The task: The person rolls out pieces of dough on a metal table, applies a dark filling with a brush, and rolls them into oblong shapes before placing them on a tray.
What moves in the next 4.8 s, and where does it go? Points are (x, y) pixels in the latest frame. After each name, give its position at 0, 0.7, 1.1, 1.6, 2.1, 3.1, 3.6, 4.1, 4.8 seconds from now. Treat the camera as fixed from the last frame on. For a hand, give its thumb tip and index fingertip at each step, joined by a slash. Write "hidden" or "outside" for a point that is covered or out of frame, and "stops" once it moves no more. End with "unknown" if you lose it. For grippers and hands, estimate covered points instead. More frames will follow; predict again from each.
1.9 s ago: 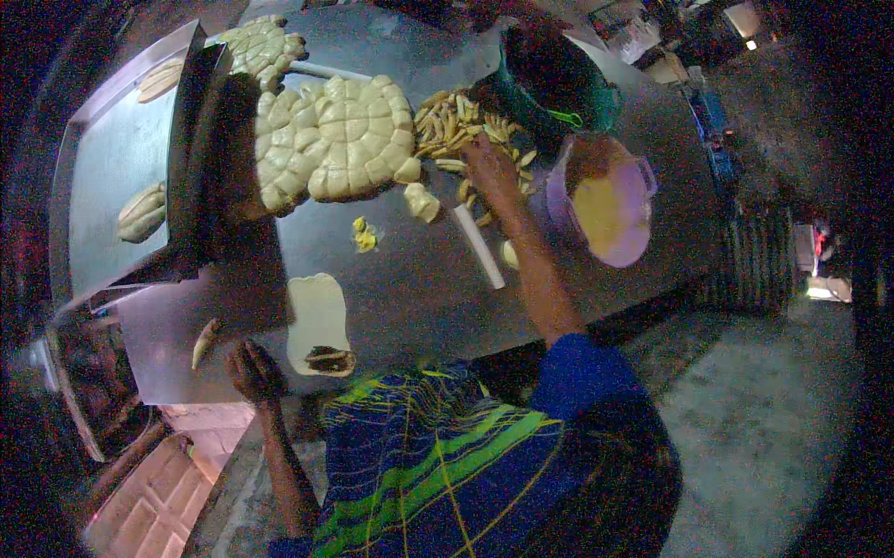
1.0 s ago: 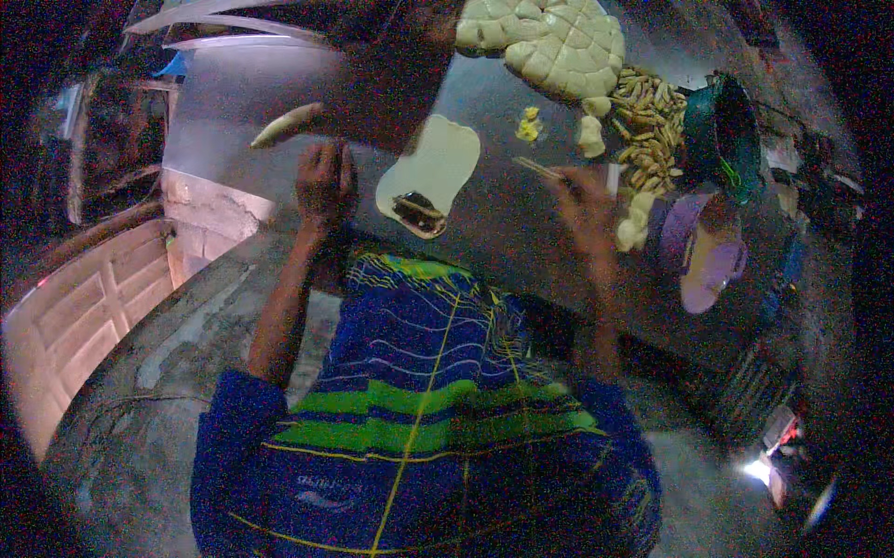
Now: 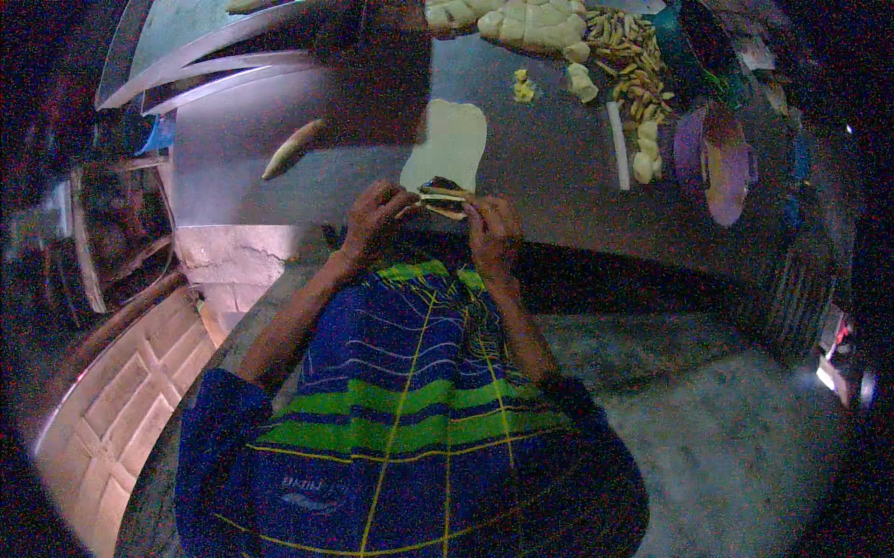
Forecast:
filled dough sheet / roll: (446, 156) (452, 156) (452, 157) (452, 155) (450, 152) (456, 140) (454, 138) (450, 137) (440, 125)
left hand: (412, 211)/(411, 200) (410, 221)/(421, 204) (410, 212)/(413, 199) (407, 195)/(407, 183) (393, 209)/(416, 183) (431, 221)/(411, 170) (454, 225)/(435, 168) (448, 227)/(422, 168) (448, 198)/(415, 143)
right hand: (471, 206)/(474, 197) (475, 230)/(470, 219) (484, 211)/(481, 205) (486, 205)/(476, 190) (474, 203)/(478, 178) (445, 211)/(484, 177) (443, 207)/(480, 167) (439, 207)/(482, 167) (436, 179)/(475, 133)

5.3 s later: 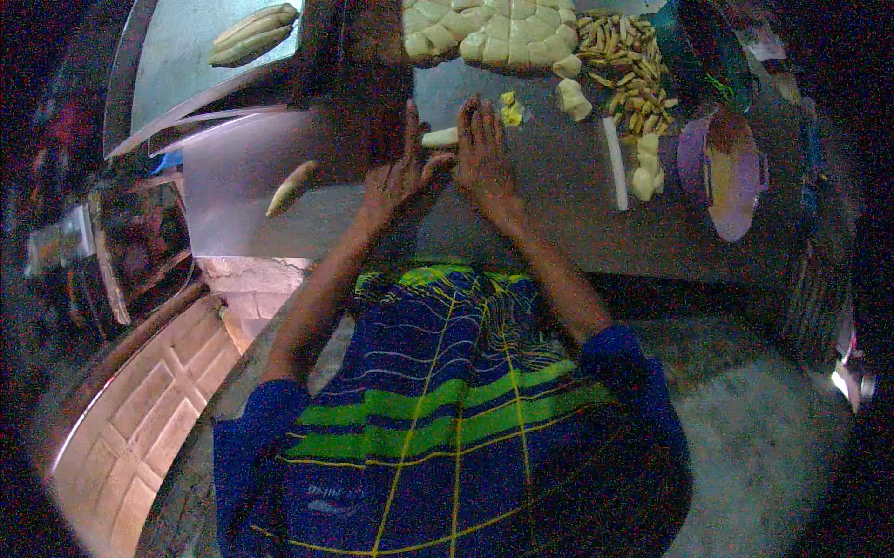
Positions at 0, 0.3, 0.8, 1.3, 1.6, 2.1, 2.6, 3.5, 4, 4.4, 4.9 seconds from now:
filled dough sheet / roll: (440, 138) (433, 142) (418, 135) (434, 162) (374, 167) (289, 231) (267, 230) (224, 250) (241, 237) (252, 209) (259, 203)
left hand: (443, 156)/(407, 114) (418, 160)/(391, 118) (403, 157)/(400, 129) (427, 183)/(418, 164) (381, 192)/(370, 168) (300, 248)/(297, 228) (308, 243)/(301, 223) (298, 258)/(280, 245) (296, 245)/(289, 231) (251, 209)/(264, 212) (258, 202)/(269, 208)
right hand: (449, 149)/(467, 106) (468, 122)/(486, 83) (448, 137)/(441, 120) (459, 148)/(448, 131) (416, 148)/(401, 133) (342, 197)/(318, 194) (271, 206)/(250, 204) (265, 247)/(252, 233) (266, 222)/(267, 209) (279, 182)/(282, 175) (284, 175)/(298, 172)

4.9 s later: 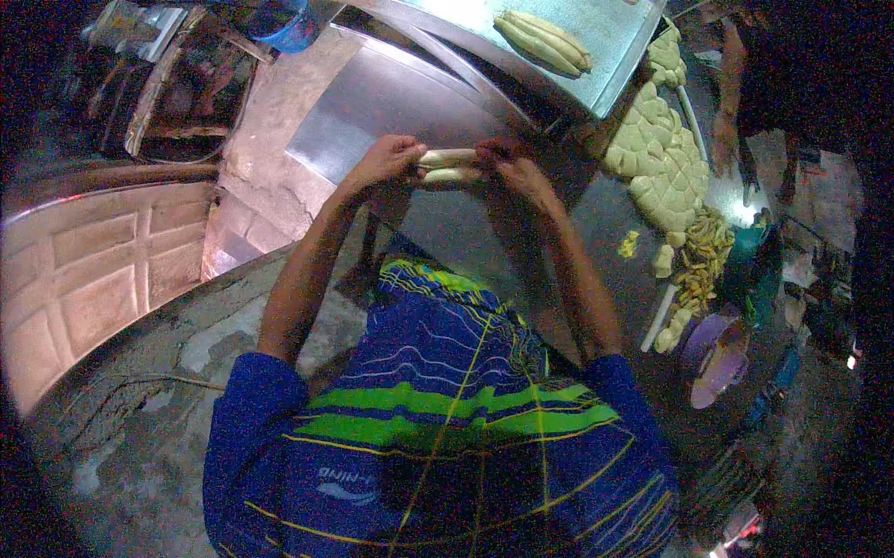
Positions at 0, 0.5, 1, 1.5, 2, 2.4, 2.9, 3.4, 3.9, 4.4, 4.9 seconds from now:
filled dough sheet / roll: (450, 158) (448, 165) (450, 164) (447, 163) (429, 155) (420, 155) (444, 141) stops
oblong dough roll: (451, 176) (450, 179) (452, 178) (448, 177) (425, 167) (417, 166) (437, 152) stops
plain dough piece: (664, 261) (664, 261) (664, 261) (664, 261) (664, 261) (664, 261) (650, 280) (562, 293) (541, 268) (552, 268) (552, 268)
left hand: (426, 150)/(424, 161) (422, 177)/(422, 159) (414, 182)/(413, 164) (412, 180)/(416, 162) (376, 177)/(376, 164) (371, 173)/(368, 157) (417, 208)/(411, 191) (544, 285)/(552, 259) (477, 201)/(482, 184) (449, 151)/(456, 136) (467, 157)/(472, 141)
right hand: (479, 153)/(478, 156) (484, 179)/(479, 165) (494, 168)/(483, 159) (487, 184)/(478, 164) (478, 176)/(480, 154) (636, 236)/(649, 232) (642, 277)/(641, 274) (550, 294)/(564, 275) (542, 260)/(548, 246) (476, 172)/(487, 156) (487, 180)/(499, 166)

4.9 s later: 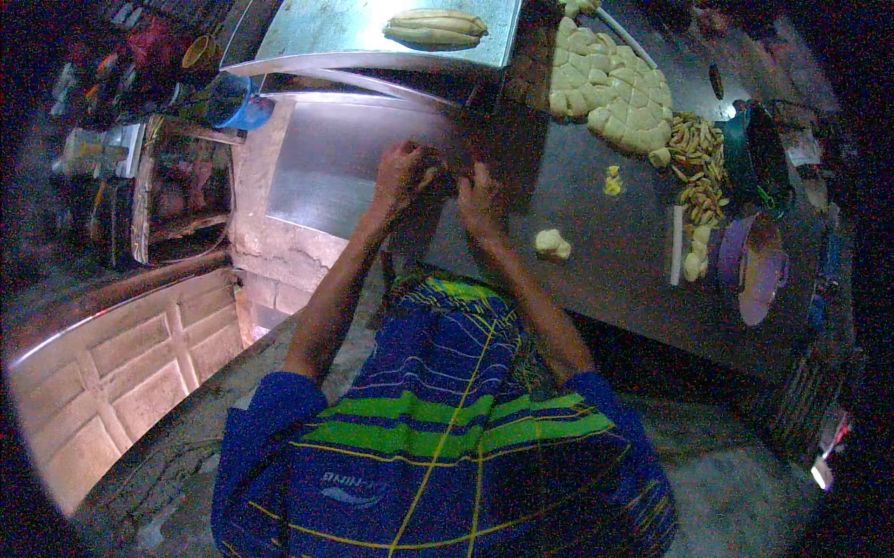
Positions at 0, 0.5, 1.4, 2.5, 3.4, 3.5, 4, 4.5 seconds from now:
plain dough piece: (553, 246) (553, 246) (538, 224) (544, 206) (538, 197) (537, 197) (542, 208) (562, 225)
white rolling pin: (676, 246) (676, 246) (676, 246) (676, 246) (676, 246) (676, 246) (668, 218) (555, 201)
left hand: (434, 168)/(432, 151) (455, 194)/(451, 170) (519, 240)/(521, 210) (521, 234)/(535, 198) (522, 241)/(524, 192) (519, 240)/(519, 190) (548, 282)/(561, 232) (521, 164)/(503, 126)
right hand: (465, 183)/(471, 165) (570, 250)/(571, 228) (545, 240)/(548, 213) (537, 230)/(548, 200) (518, 230)/(540, 197) (523, 229)/(544, 196) (656, 232)/(670, 222) (549, 215)/(540, 188)

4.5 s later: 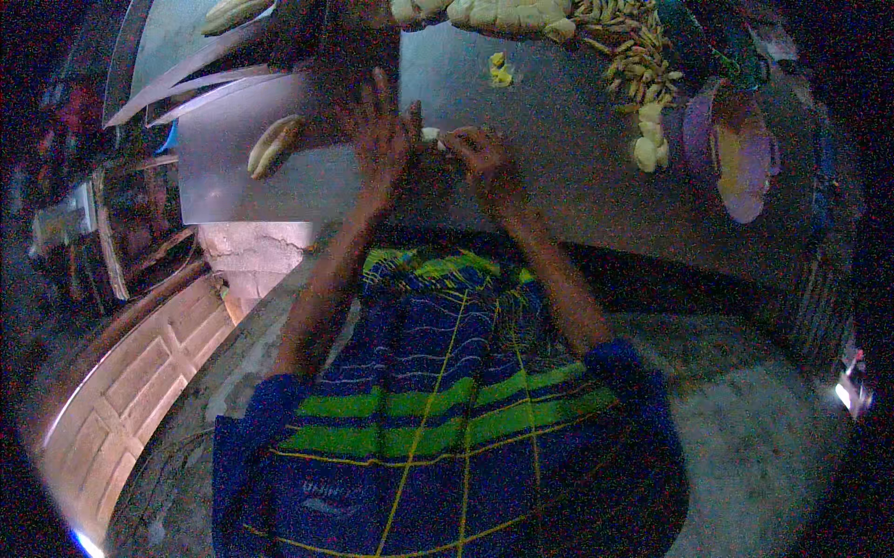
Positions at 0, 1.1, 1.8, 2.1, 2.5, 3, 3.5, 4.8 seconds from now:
white rolling pin: (444, 144) (448, 183) (446, 126) (466, 113) (469, 114) (462, 183) (459, 218) (496, 125)
left hand: (414, 111)/(380, 77) (441, 164)/(416, 129) (453, 74)/(441, 44) (454, 30)/outside (453, 70)/(430, 33) (460, 153)/(440, 116) (454, 215)/(444, 179) (493, 61)/(476, 17)
right hand: (465, 155)/(445, 130) (483, 181)/(501, 152) (469, 79)/(507, 46) (485, 81)/(499, 50) (496, 122)/(488, 102) (507, 183)/(495, 163) (508, 229)/(497, 207) (497, 136)/(500, 114)

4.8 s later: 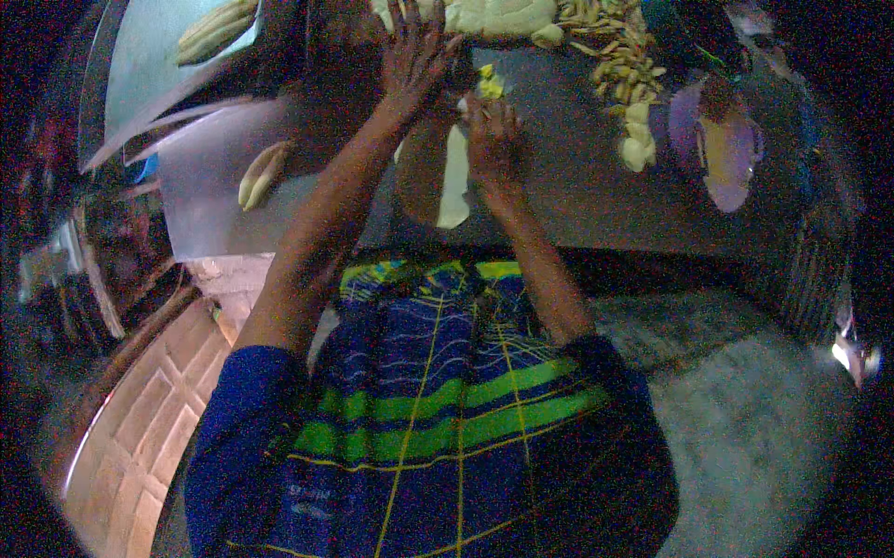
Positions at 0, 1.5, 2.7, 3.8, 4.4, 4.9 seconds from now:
white rolling pin: (465, 106) (555, 124) stops
green-handled brush: (708, 48) (708, 48) (740, 64) (761, 83) (739, 62) (706, 10)
left hand: (457, 43)/outside (388, 196)/(363, 169) (372, 190)/(356, 166) (375, 186)/(366, 162) (368, 192)/(359, 167) (368, 182)/(359, 156)
right hand: (471, 121)/(471, 97) (667, 18)/(673, 25) (715, 80)/(712, 68) (735, 95)/(737, 86) (730, 82)/(724, 75) (684, 24)/(678, 14)

